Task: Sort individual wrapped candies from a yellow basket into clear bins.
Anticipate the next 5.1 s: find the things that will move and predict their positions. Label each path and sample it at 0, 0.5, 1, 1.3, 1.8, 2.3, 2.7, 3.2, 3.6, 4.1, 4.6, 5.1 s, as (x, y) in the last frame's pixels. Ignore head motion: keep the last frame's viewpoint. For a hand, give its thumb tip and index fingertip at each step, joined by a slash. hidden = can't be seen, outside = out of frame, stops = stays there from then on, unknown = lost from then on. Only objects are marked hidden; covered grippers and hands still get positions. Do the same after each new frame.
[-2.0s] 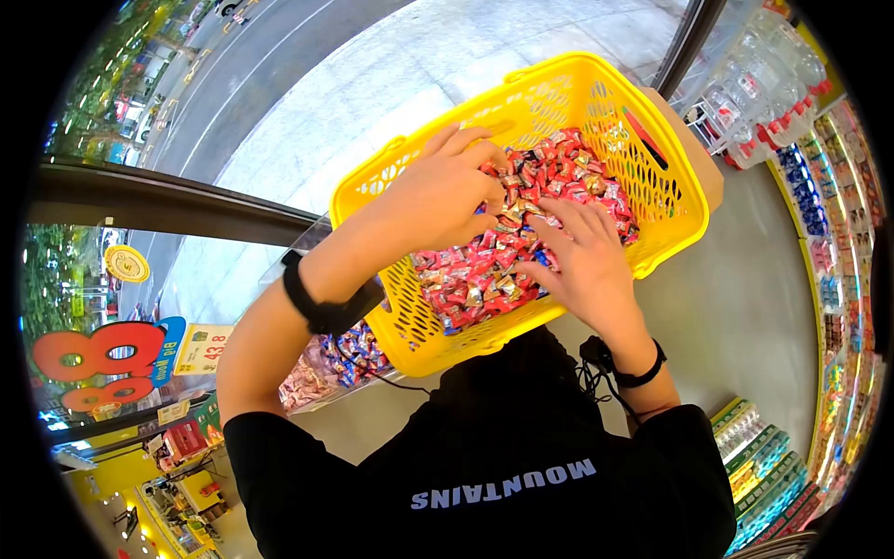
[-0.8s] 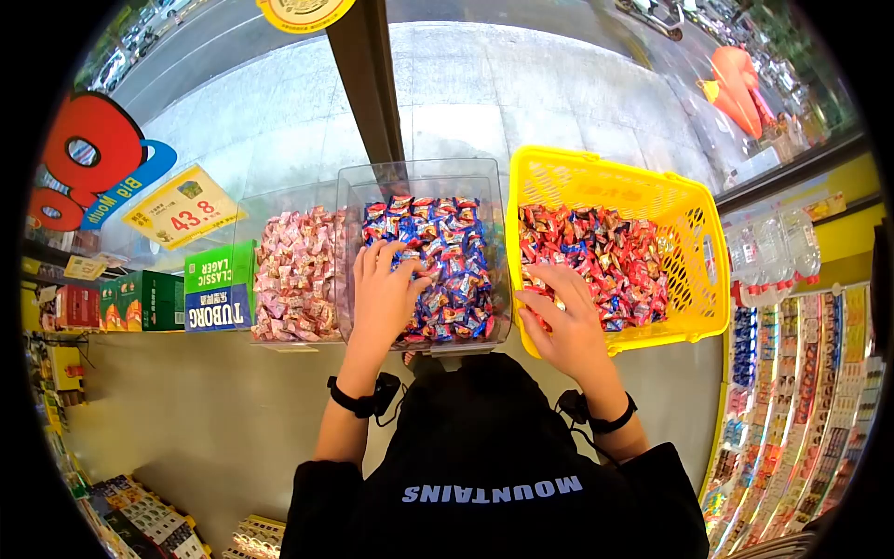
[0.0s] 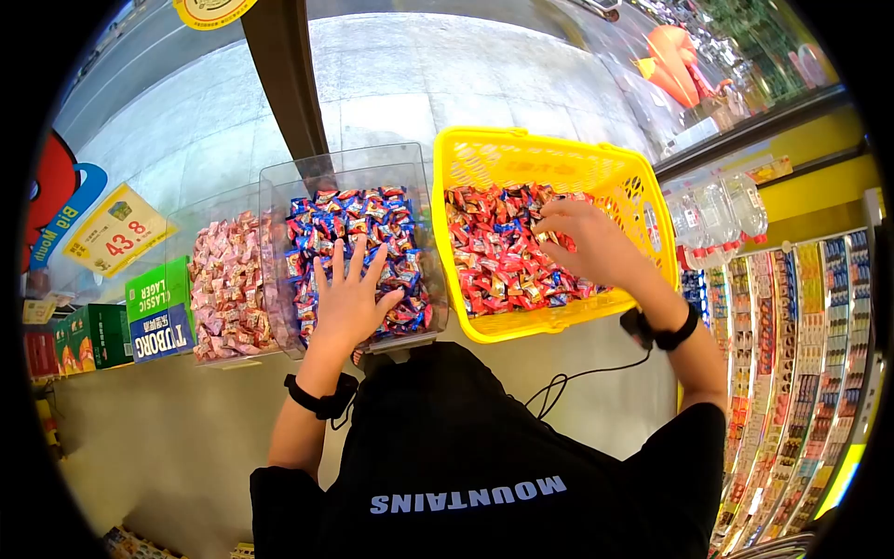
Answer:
blue wrapped candy: hidden hidden hidden hidden (475, 348) (474, 315) (453, 319) (443, 315) hidden hidden hidden hidden
blue wrapped candy: hidden hidden hidden hidden (444, 318) (410, 302) hidden hidden hidden hidden hidden hidden
red and blue wrapped candy: hidden hidden hidden hidden hidden hidden hidden hidden hidden (516, 194) (494, 285) (470, 316)
left hand: (397, 293)/(382, 246) (392, 293)/(375, 260) (391, 297)/(382, 268) (395, 292)/(388, 264) (448, 337)/(452, 302) (408, 316)/(396, 293) (448, 341)/(436, 300) (429, 318)/(426, 312) (402, 302)/(398, 297) (397, 300)/(394, 291) (436, 311)/(424, 281) (457, 321)/(457, 308)
right hand: (547, 251)/(537, 230) (516, 238)/(510, 219) (514, 246)/(515, 229) (506, 258)/(515, 239) (462, 333)/(456, 328) (462, 317)/(458, 300) (462, 311)/(459, 297) (471, 313)/(469, 301) (542, 244)/(537, 223) (528, 215)/(523, 209) (503, 296)/(503, 276) (482, 331)/(490, 312)

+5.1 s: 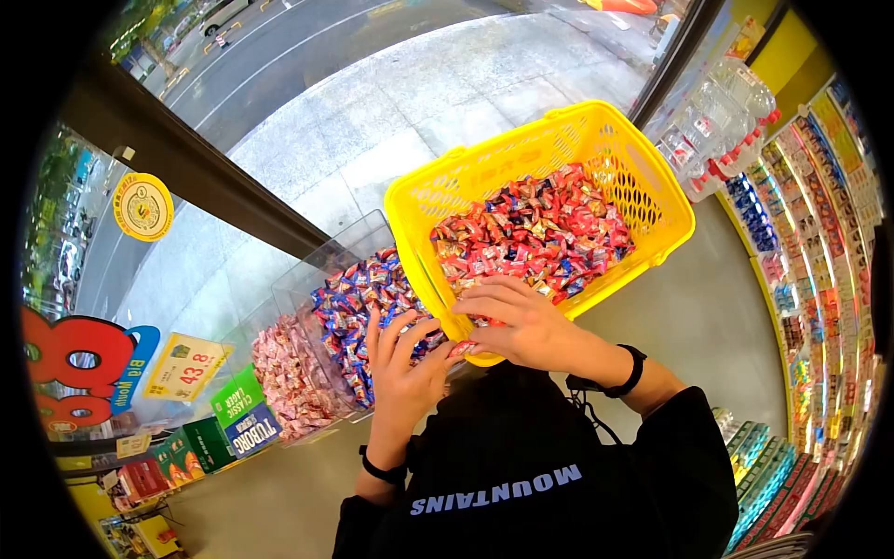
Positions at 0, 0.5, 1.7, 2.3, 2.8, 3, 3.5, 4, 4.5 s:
red and blue wrapped candy: (462, 348) (426, 362) hidden hidden hidden hidden hidden hidden hidden
blue wrapped candy: hidden hidden hidden (516, 291) (499, 358) (497, 361) (436, 350) hidden hidden
left hand: (455, 355)/(447, 346) (429, 371)/(416, 360) (423, 342)/(408, 321) (432, 348)/(421, 328) (494, 368)/(482, 346) (492, 369)/(479, 350) (432, 361)/(418, 349) (418, 344)/(411, 320) (551, 242)/(564, 207)
right hand: (478, 358)/(478, 339) (446, 362)/(445, 350) (578, 271)/(573, 257) (532, 294)/(522, 283) (511, 353)/(500, 348) (506, 353)/(499, 344) (487, 339)/(473, 327) (489, 329)/(479, 313) (642, 248)/(645, 229)

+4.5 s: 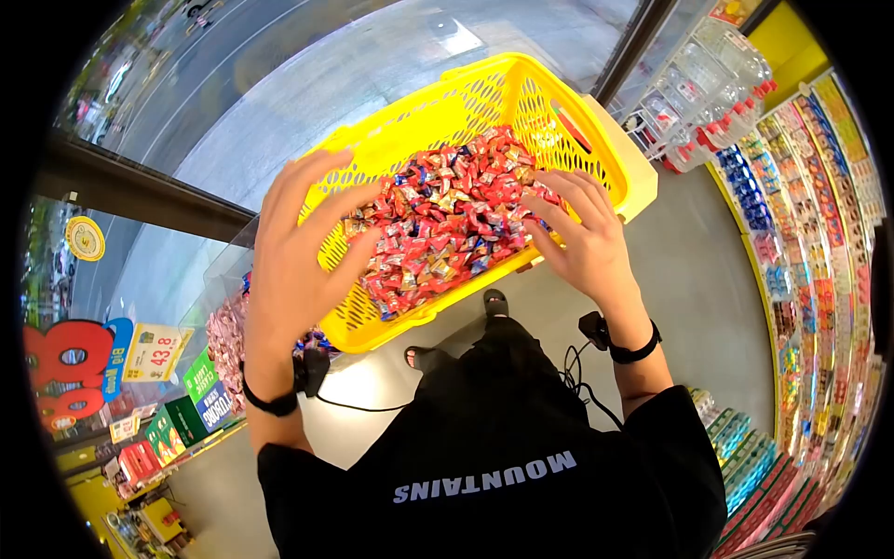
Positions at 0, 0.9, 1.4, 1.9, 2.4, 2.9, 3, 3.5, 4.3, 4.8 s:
red and blue wrapped candy: hidden hidden (513, 201) (508, 205) (432, 256) (329, 328) (317, 335) hidden hidden hidden
left hand: (363, 233)/(368, 192) (501, 205)/(491, 199) (504, 196)/(501, 194) (493, 214)/(498, 201) (422, 247)/(418, 240) (328, 338)/(315, 324) (313, 342)/(301, 330) (309, 319)/(294, 313) (320, 319)/(300, 304) (319, 317)/(304, 301)
right hand: (530, 226)/(528, 203) (545, 197)/(544, 176) (527, 211)/(532, 189) (510, 215)/(511, 200) (440, 261)/(438, 234) (339, 332)/(331, 318) (325, 338)/(321, 326) (365, 321)/(351, 304) (417, 239)/(400, 185) (445, 300)/(390, 267)

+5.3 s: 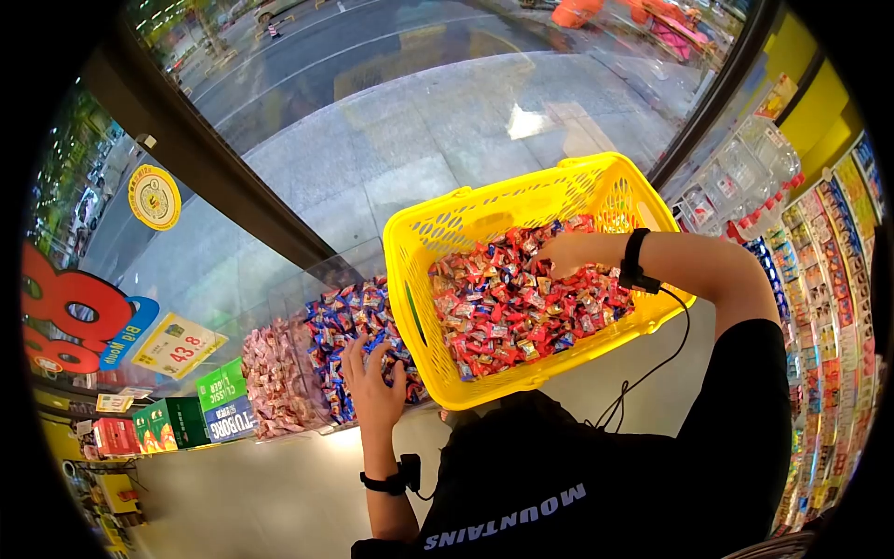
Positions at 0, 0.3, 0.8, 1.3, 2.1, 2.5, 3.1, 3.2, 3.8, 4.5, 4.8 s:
left hand: (395, 366)/(385, 347) (394, 365)/(385, 348) (414, 371)/(401, 354) (472, 378)/(451, 360) (409, 365)/(394, 354) (401, 366)/(391, 352) (396, 365)/(384, 348) (396, 364)/(385, 347) (438, 393)/(420, 367) (467, 394)/(453, 385) (469, 397)/(446, 370)
right hand: (555, 276)/(534, 264) (553, 279)/(547, 266) (525, 377)/(497, 341) (495, 393)/(477, 379) (491, 392)/(471, 372) (563, 271)/(550, 257) (556, 266)/(558, 255) (558, 267)/(562, 255) (510, 410)/(477, 381) (487, 387)/(475, 375) (480, 381)/(463, 365)

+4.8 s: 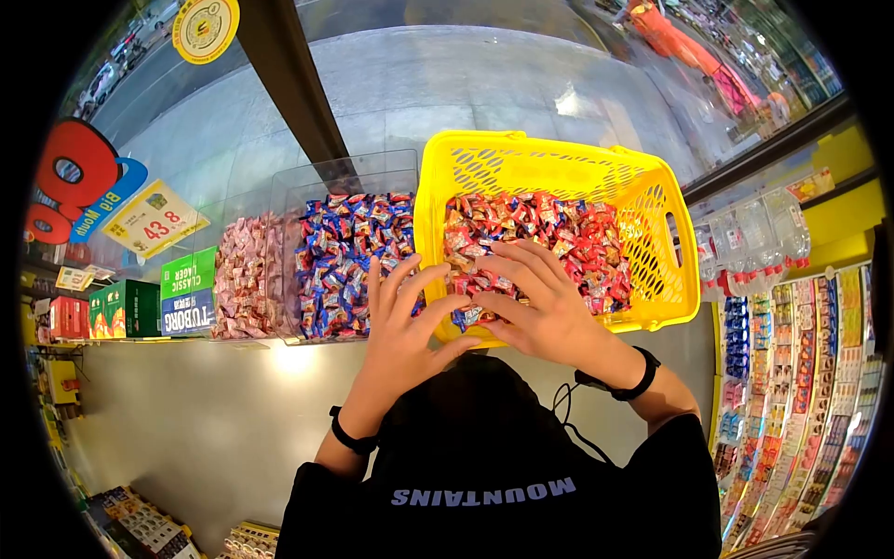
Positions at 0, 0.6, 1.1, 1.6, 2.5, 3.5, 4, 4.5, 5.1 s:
blue and red wrapped candy: (468, 317) (429, 301) hidden hidden hidden hidden hidden hidden hidden
pale pink wrapped candy: hidden hidden hidden hidden hidden (319, 319) (258, 303) hidden hidden
left hand: (474, 338)/(461, 301) (415, 319)/(407, 300) (389, 308)/(377, 286) (387, 304)/(376, 287) (389, 311)/(379, 292) (313, 327)/(299, 309) (266, 309)/(252, 299) (294, 293)/(284, 276) (399, 296)/(389, 274)
right hand: (491, 324)/(483, 300) (506, 294)/(486, 254) (537, 242)/(533, 227) (516, 242)/(506, 226) (498, 249)/(489, 225) (435, 365)/(405, 351) (442, 351)/(410, 329) (495, 325)/(476, 292) (514, 243)/(498, 232)

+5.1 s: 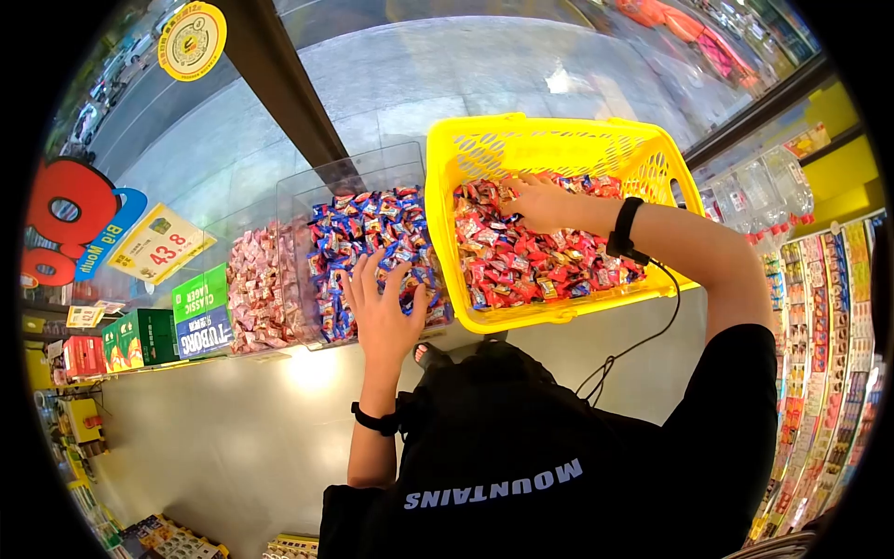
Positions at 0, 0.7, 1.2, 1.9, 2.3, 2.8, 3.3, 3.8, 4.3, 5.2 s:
blue wrapped candy: hidden hidden (521, 313) (492, 320) hidden hidden hidden hidden hidden hidden
blue wrapped candy: hidden hidden hidden hidden hidden hidden hidden hidden (585, 266) (421, 263)
left hand: (417, 287)/(406, 267) (416, 295)/(412, 274) (519, 325)/(510, 301) (486, 331)/(483, 309) (402, 298)/(395, 276) (594, 175)/(604, 155) (535, 229)/(533, 217) (541, 231)/(537, 222) (579, 276)/(577, 263) (415, 279)/(412, 254)
right hand: (524, 224)/(507, 215) (538, 250)/(533, 234) (535, 315)/(530, 301) (531, 311)/(524, 295) (590, 266)/(589, 249) (650, 249)/(656, 234) (656, 252)/(663, 234) (652, 251)/(660, 234) (606, 282)/(607, 268) (532, 292)/(531, 277)

